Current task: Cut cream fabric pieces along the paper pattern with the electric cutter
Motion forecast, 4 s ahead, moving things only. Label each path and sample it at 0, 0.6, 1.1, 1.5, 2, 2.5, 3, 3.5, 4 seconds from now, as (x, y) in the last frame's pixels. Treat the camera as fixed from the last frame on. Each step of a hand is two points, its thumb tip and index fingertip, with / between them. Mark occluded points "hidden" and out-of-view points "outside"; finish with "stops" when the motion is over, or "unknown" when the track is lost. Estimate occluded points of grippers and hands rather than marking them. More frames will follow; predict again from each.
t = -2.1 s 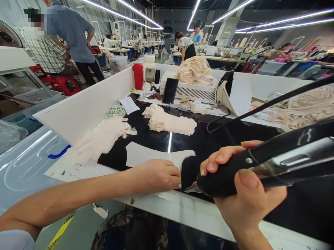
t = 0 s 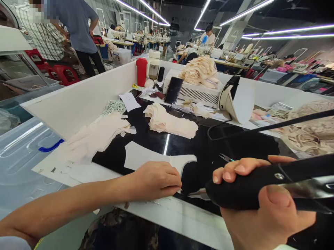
black electric cutter: (274, 183) (260, 182) (260, 183) (261, 183) (257, 182) (252, 181) (257, 182) (258, 177) (256, 176)
left hand: (179, 187)/(176, 191) (181, 188)/(176, 191) (182, 185)/(180, 186) (177, 182)/(178, 189) (178, 190)/(181, 187) (176, 192)/(177, 187) (175, 191)/(177, 187) (172, 190)/(176, 188) (176, 190)/(178, 185)
right hand: (247, 169)/(271, 162) (238, 172)/(259, 161) (238, 171)/(260, 161) (236, 171)/(258, 160) (239, 173)/(261, 162) (240, 172)/(259, 161) (240, 170)/(261, 161) (237, 164)/(258, 156) (233, 162)/(256, 156)

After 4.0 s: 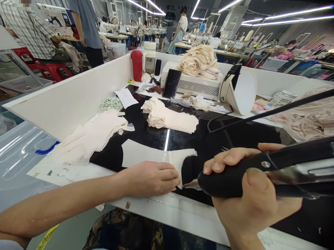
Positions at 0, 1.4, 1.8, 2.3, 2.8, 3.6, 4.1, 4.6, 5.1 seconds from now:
black electric cutter: (266, 172) (332, 144) (322, 146) (324, 145) (326, 146) outside (325, 148) (329, 148) (326, 151)
cream fabric piece: (157, 156) (151, 162) (149, 160) stops
left hand: (178, 186)/(180, 182) (194, 187)/(194, 183) (190, 185)/(194, 176) (190, 184)/(194, 176) (190, 184)/(195, 176) (192, 184)/(194, 176) (187, 179)/(188, 175) (180, 175)/(181, 175) (181, 177)/(182, 177)
right hand: (239, 158)/(264, 149) (265, 140)/(284, 137) (257, 141)/(278, 137) (259, 140)/(279, 138) (260, 141)/(279, 139) (274, 143)/(290, 141) (258, 143)/(278, 141) (261, 143)/(279, 141) (263, 143)/(288, 141)

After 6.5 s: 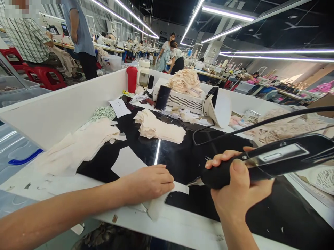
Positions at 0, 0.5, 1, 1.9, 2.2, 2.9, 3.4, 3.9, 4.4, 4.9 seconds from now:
black electric cutter: (268, 160) (271, 163) (268, 162) (265, 161) (267, 161) (261, 162) (272, 168) (276, 177) (282, 185) (280, 187)
left hand: (168, 186)/(172, 189) (167, 188)/(173, 190) (165, 187)/(172, 190) (166, 186)/(172, 190) (165, 186)/(171, 190) (166, 187)/(172, 190) (165, 186)/(171, 190) (154, 184)/(168, 186) (154, 184)/(160, 190) (168, 215)/(169, 192)
right hand: (229, 153)/(246, 151) (231, 157)/(249, 154) (232, 156)/(250, 153) (226, 153)/(244, 149) (226, 155)/(244, 152) (220, 158)/(235, 154) (227, 160)/(243, 157) (232, 167)/(249, 164) (229, 172)/(249, 172) (227, 174)/(248, 174)

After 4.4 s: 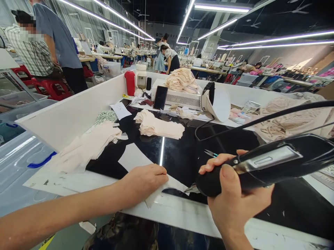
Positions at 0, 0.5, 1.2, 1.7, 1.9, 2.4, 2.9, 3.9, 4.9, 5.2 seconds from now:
black electric cutter: (264, 164) (263, 166) (253, 150) (254, 156) (254, 157) (253, 157) (242, 146) (234, 145) (222, 145) (220, 143)
left hand: (157, 179)/(163, 184) (172, 207)/(172, 186) (168, 208)/(173, 186) (167, 204)/(172, 185) (167, 202)/(173, 185) (164, 205)/(172, 186) (165, 206)/(173, 186) (166, 198)/(171, 183) (164, 207)/(168, 186) (164, 209)/(168, 187)
right hand: (218, 157)/(239, 157) (217, 159)/(239, 159) (213, 148)/(231, 146) (212, 154)/(230, 151) (211, 154)/(230, 152) (211, 154)/(229, 151) (207, 145)/(223, 142) (197, 144)/(215, 143) (195, 141)/(214, 138) (192, 139)/(211, 136)

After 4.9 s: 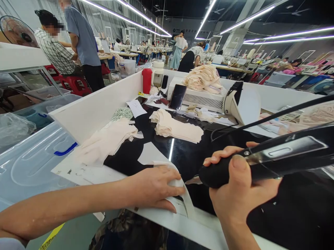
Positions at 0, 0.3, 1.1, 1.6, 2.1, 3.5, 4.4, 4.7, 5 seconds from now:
black electric cutter: (267, 159) (264, 156) (261, 150) (260, 149) (281, 141) (292, 170) (286, 171) (284, 170) (281, 170)
cream fabric piece: (164, 164) (164, 164) (165, 164) (165, 164) (174, 173) (167, 172) (167, 168) stops
left hand: (177, 213)/(182, 192) (177, 215)/(182, 192) (179, 216)/(183, 193) (178, 214)/(183, 193) (163, 171)/(171, 175) (184, 199)/(184, 205) (179, 192)/(182, 192) (180, 194)/(183, 190) (179, 195)/(183, 190)
right hand: (228, 149)/(252, 147) (224, 147)/(247, 146) (223, 143)/(243, 141) (223, 143)/(242, 143) (238, 138)/(256, 138) (240, 161)/(256, 156) stops

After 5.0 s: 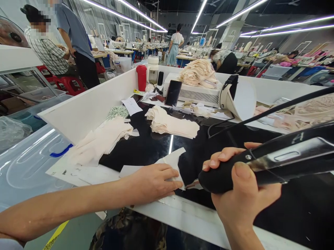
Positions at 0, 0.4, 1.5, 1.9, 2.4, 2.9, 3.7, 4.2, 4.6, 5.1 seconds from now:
black electric cutter: (269, 160) (264, 153) (252, 144) (260, 163) (260, 163) (253, 152) (254, 156) (255, 157) (249, 158) (242, 150)
cream fabric piece: (163, 163) (163, 163) (163, 166) (169, 172) (167, 187) (168, 186) (173, 187) (161, 193) (161, 194) (163, 195)
left hand: (176, 191)/(179, 186) (174, 189)/(180, 186) (177, 200)/(184, 190) (180, 210)/(182, 193) (174, 196)/(180, 190) (173, 196)/(181, 190) (179, 208)/(181, 190) (172, 179)/(177, 179) (168, 188)/(175, 183) (170, 189)/(176, 184)
right hand: (228, 155)/(246, 148) (229, 146)/(248, 141) (214, 139)/(236, 137) (222, 153)/(245, 149) (223, 152)/(245, 148) (216, 144)/(239, 140) (217, 147)/(240, 142) (217, 148)/(240, 144) (217, 148)/(239, 144) (211, 141)/(235, 137)

